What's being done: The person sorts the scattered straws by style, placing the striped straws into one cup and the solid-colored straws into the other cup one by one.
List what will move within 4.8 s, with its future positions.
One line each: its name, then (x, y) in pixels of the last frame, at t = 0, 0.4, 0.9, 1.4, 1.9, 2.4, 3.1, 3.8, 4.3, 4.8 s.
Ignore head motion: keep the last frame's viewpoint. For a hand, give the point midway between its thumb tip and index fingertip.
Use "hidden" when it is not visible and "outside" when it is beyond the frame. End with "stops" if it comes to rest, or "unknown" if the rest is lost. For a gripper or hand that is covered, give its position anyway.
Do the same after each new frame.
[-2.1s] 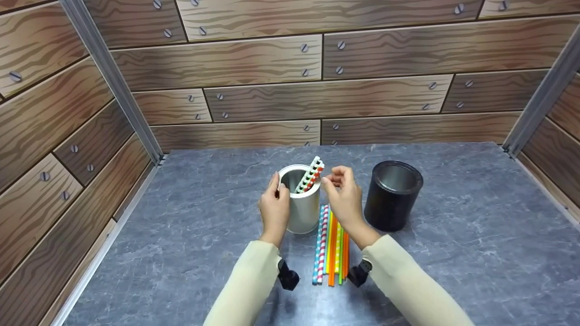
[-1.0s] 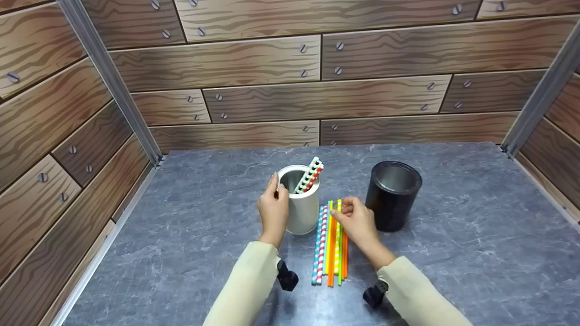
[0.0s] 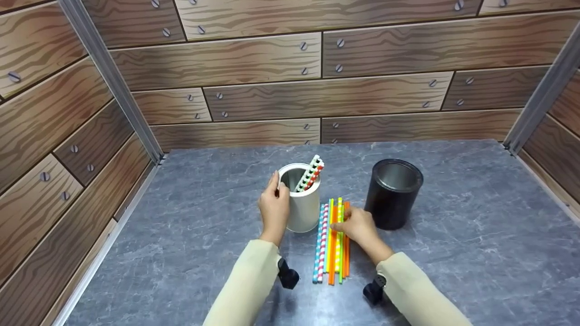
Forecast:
yellow and white striped straw: (338, 235) (336, 234) (340, 232) (342, 230) (340, 224) (338, 212) (337, 187) (339, 156) (339, 156) (325, 171)
right hand: (345, 226) (341, 228) (345, 227) (347, 224) (346, 217) (344, 205) (343, 180) (347, 156) (347, 159) (337, 170)

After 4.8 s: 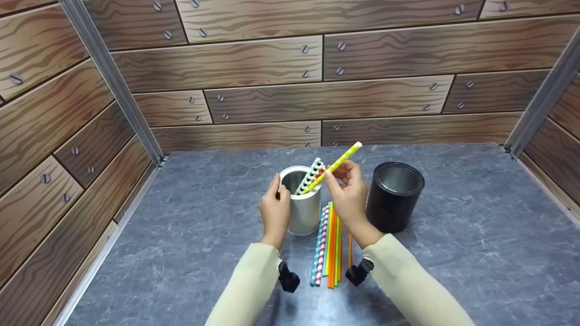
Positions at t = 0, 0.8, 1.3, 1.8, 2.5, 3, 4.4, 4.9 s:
yellow and white striped straw: (326, 174) (310, 185) stops
pink and white striped straw: (323, 245) (323, 245) (323, 245) (323, 245) (323, 245) (323, 245) (319, 235) (323, 225)
right hand: (338, 173) (325, 187) (333, 186) (338, 201) (336, 226) (333, 235) (328, 222) (333, 213)

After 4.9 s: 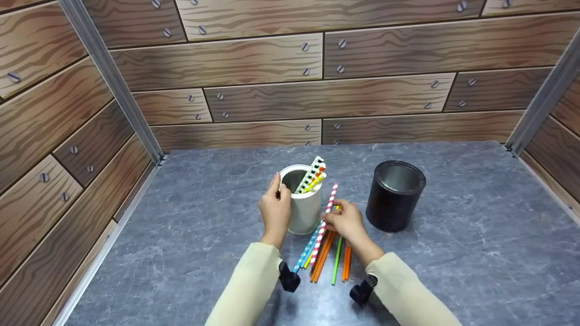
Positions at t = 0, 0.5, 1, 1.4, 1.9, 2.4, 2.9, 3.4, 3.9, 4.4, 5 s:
pink and white striped straw: (324, 224) (327, 213) (333, 199) (340, 182) (349, 169) (332, 174) (320, 178) (315, 182) stops
right hand: (334, 212) (337, 202) (345, 189) (352, 177) (358, 169) (345, 173) (329, 183) (334, 184) (335, 205) (334, 222) (334, 223)

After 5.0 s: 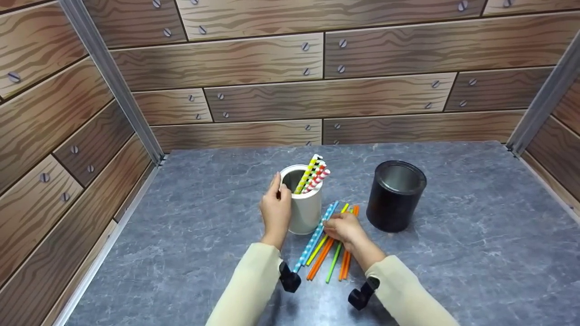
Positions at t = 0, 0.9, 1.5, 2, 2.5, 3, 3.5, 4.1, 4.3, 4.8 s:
blue and white striped straw: (314, 238) (317, 235) (324, 224) (331, 208) (338, 190) (344, 172) (340, 166) (324, 174) (319, 177) (310, 179)
right hand: (335, 223) (331, 216) (337, 206) (344, 191) (353, 175) (362, 162) (357, 162) (336, 173) (328, 177) (321, 183)

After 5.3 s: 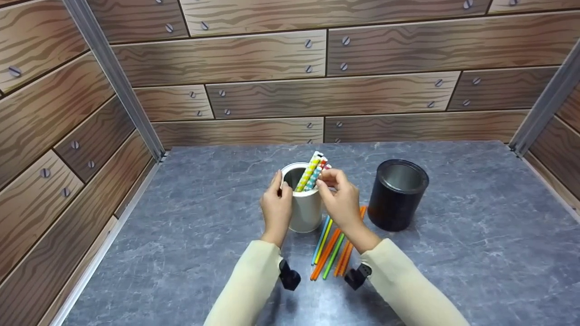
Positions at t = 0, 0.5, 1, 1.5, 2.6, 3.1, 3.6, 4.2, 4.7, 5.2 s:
solid light blue straw: (323, 231) (323, 231) (323, 231) (323, 231) (323, 231) (323, 231) (326, 229) (331, 230) (330, 228) (347, 218)
left hand: (291, 181) (291, 180) (292, 181) (291, 180) (334, 221) (329, 239) (332, 238) (336, 239) (338, 237) (354, 226)
right hand: (327, 182) (342, 172) (384, 164) (421, 159) (425, 173) stops

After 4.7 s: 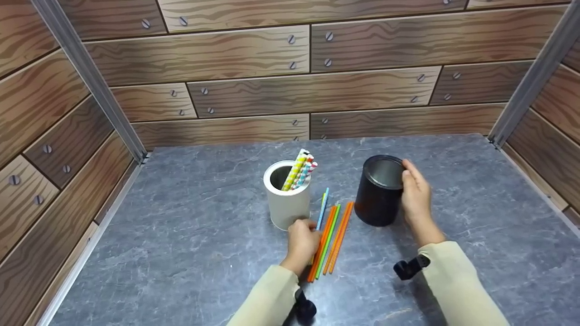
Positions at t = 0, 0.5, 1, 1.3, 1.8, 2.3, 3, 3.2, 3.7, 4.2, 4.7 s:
solid light blue straw: (318, 225) (334, 215) (351, 199) (356, 186) (355, 150) (361, 155) (373, 166) (376, 170) (372, 174) stops
left hand: (326, 234) (341, 222) (358, 210) (364, 200) (368, 167) (371, 163) (381, 173) (381, 174) (374, 179) (347, 196) (332, 217)

